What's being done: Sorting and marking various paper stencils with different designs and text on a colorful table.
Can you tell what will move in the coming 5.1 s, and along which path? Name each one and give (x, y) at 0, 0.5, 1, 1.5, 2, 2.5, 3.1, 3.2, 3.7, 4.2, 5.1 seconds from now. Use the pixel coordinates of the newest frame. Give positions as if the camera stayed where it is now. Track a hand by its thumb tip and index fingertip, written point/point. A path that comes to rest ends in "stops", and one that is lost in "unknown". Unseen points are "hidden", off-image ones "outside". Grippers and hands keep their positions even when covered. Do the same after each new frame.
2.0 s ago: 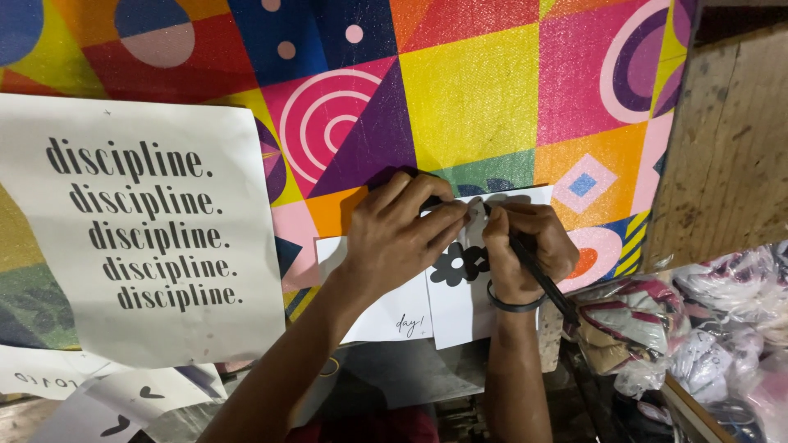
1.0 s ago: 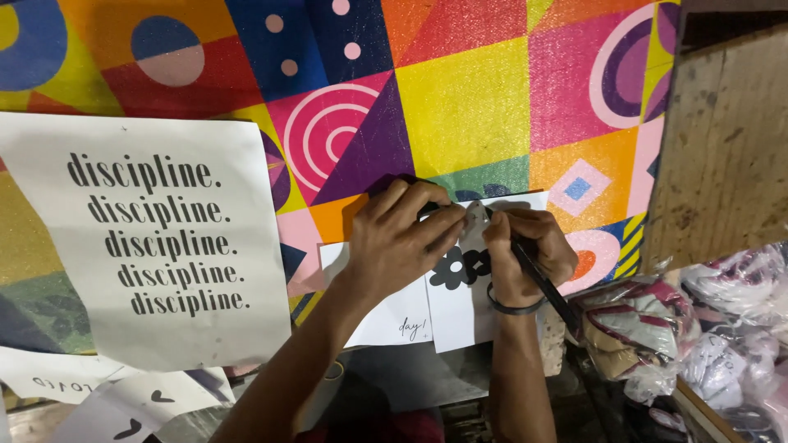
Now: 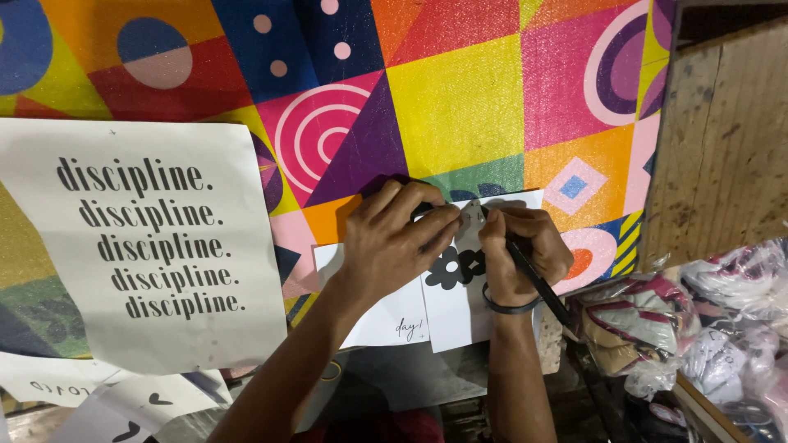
black pen: (527, 267) (526, 268) (526, 268) (527, 268) (541, 270) (602, 338) outside outside (443, 305) (438, 268) (511, 264)
card with black flowers: (479, 271) (480, 272) (479, 272) (479, 272) (478, 276) (494, 287) outside outside (417, 320) (413, 280) (436, 249)
left hand: (463, 214)/(454, 208) (464, 214)/(459, 204) (461, 214)/(455, 205) (463, 214)/(457, 205) (460, 214)/(454, 204) (470, 231)/(451, 220) outside outside (364, 402)/(360, 385) outside/(297, 419) (374, 302)/(338, 272)
right hand: (497, 204)/(496, 226) (490, 203)/(492, 219) (493, 204)/(495, 221) (493, 204)/(494, 221) (520, 210)/(512, 233) (616, 312)/(583, 287) outside outside (411, 313)/(405, 284) (410, 277)/(417, 233) (498, 250)/(535, 245)

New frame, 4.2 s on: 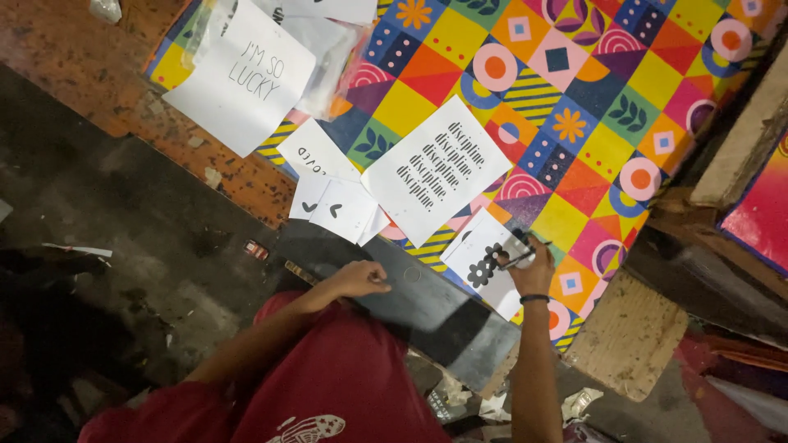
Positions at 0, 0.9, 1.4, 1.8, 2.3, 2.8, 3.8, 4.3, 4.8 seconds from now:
black pen: (518, 258) (524, 297) (508, 340) (465, 324) (417, 305) (398, 277) (292, 3) outside outside
card with black flowers: (491, 263) (508, 260) (515, 268) stops
"discipline." sheet: (437, 169) (437, 169) (438, 166) (453, 182) (454, 186) (453, 179) stops
left hand: (392, 288)/(385, 277) (487, 249)/(479, 229) (423, 177)/(400, 146) (392, 162)/(392, 142) (396, 189)/(401, 163) (303, 139)/(297, 117) outside outside outside
right hand: (500, 256)/(526, 238) (522, 288)/(543, 292) (526, 325)/(519, 321) (477, 303)/(471, 301) (422, 281)/(422, 282) (400, 254)/(401, 255) (274, 4)/outside outside outside

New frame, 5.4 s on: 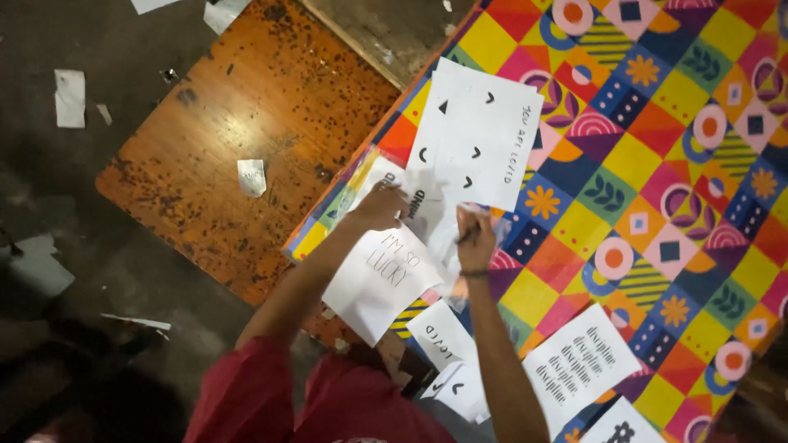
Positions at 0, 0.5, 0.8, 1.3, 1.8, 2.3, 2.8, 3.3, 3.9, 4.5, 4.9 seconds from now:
black pen: (468, 234) (517, 432) outside outside outside outside outside outside outside outside outside
"I'M SO LUCKY" sheet: (383, 273) (494, 354) (533, 430) (528, 437) outside outside outside (553, 441) (538, 416) (519, 417) (510, 408)
left hand: (402, 230)/(405, 224) (547, 350)/(533, 350) outside outside outside outside (465, 439)/(456, 437) (518, 388)/(508, 333) (533, 352)/(526, 355) (511, 351)/(509, 329) (512, 354)/(519, 333)
right hand: (461, 217)/(467, 219) (510, 420)/(531, 396) outside/(559, 428) (565, 439)/(566, 441) outside outside outside outside outside outside outside

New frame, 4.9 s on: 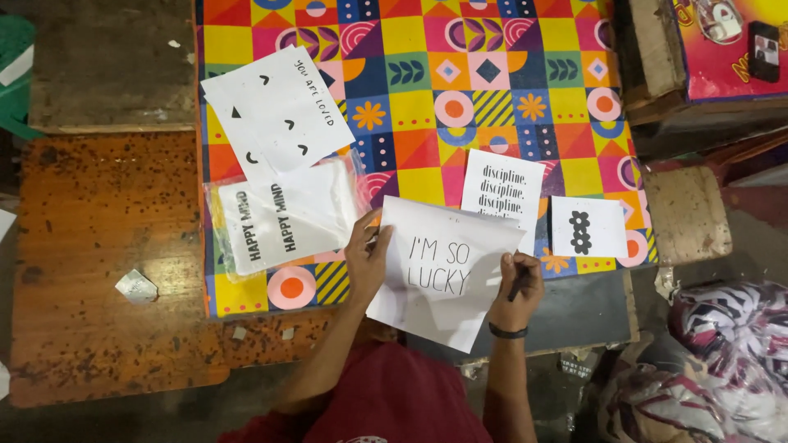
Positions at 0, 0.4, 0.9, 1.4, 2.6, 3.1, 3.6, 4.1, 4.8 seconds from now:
black pen: (516, 283) (518, 286) (522, 294) (547, 291) (558, 257) (647, 217) (596, 99) stops
"discipline." sheet: (501, 199) (501, 199) (501, 199) (501, 199) (501, 199) (501, 199) (501, 199) (485, 211) (417, 213)
"I'M SO LUCKY" sheet: (438, 272) (439, 266) (440, 271) (361, 264) (300, 273) stops
sheet with black heart: hidden hidden hidden (473, 268) (498, 270) (594, 219) (575, 117) (562, 118) (560, 115)
left hand: (389, 230)/(380, 211) (395, 231)/(383, 213) (393, 231)/(384, 238) (279, 243)/(281, 245) (454, 260)/(450, 254) (569, 231)/(562, 215) (561, 143)/(541, 131) (519, 174)/(505, 144) (554, 94)/(554, 83)
right hand: (507, 257)/(511, 266) (504, 258)/(508, 265) (505, 265)/(508, 282) (519, 264)/(532, 256) (535, 245)/(543, 240) (627, 202)/(637, 200) (593, 102)/(600, 90) (585, 90)/(596, 92) (574, 92)/(587, 93)

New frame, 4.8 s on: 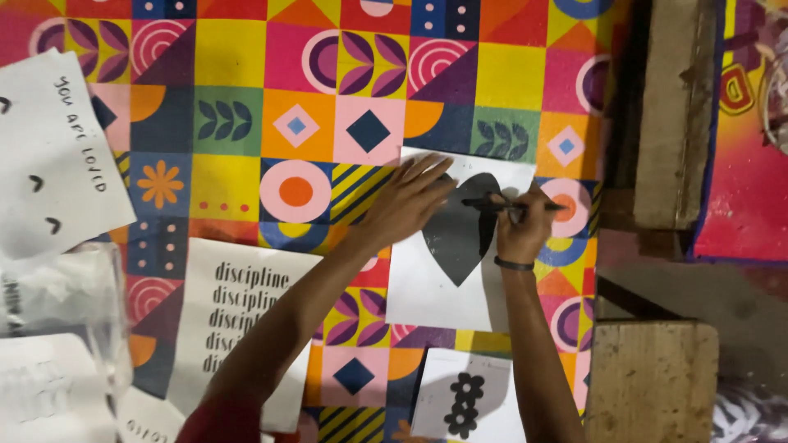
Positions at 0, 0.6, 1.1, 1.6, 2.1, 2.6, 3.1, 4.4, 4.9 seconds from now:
black pen: (523, 207) (516, 202) (505, 210) (515, 220) (507, 210) (496, 205) stops
sheet with black heart: (458, 234) (443, 249) (432, 240) (444, 240) (437, 235) (444, 224) (440, 229) stops
left hand: (448, 204)/(453, 185) (444, 224)/(445, 192) (436, 197)/(437, 183) (431, 192)/(427, 181) (428, 185)/(428, 179) (433, 184)/(434, 177) (430, 189)/(433, 176) stops
right hand: (498, 194)/(517, 202) (494, 185)/(495, 181) (486, 185)/(486, 193) (509, 188)/(497, 191) (473, 178)/(480, 188) (463, 179)/(471, 191) stops

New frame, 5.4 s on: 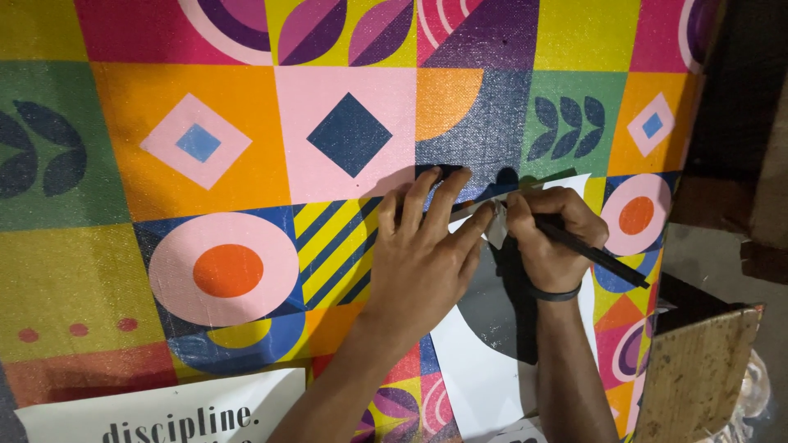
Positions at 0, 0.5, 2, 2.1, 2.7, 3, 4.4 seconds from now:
black pen: (576, 244) (589, 245) hidden hidden outside outside (570, 276)
"I'M SO LUCKY" sheet: hidden hidden outside outside outside hidden (497, 297)
sheet with black heart: (506, 303) (507, 304) (513, 395) (513, 395) (513, 395) (513, 395) hidden
left hand: (479, 237)/(491, 207) (479, 236)/(478, 200) outside outside outside unknown
right hand: (518, 196)/(524, 211) (530, 191)/(539, 221) unknown

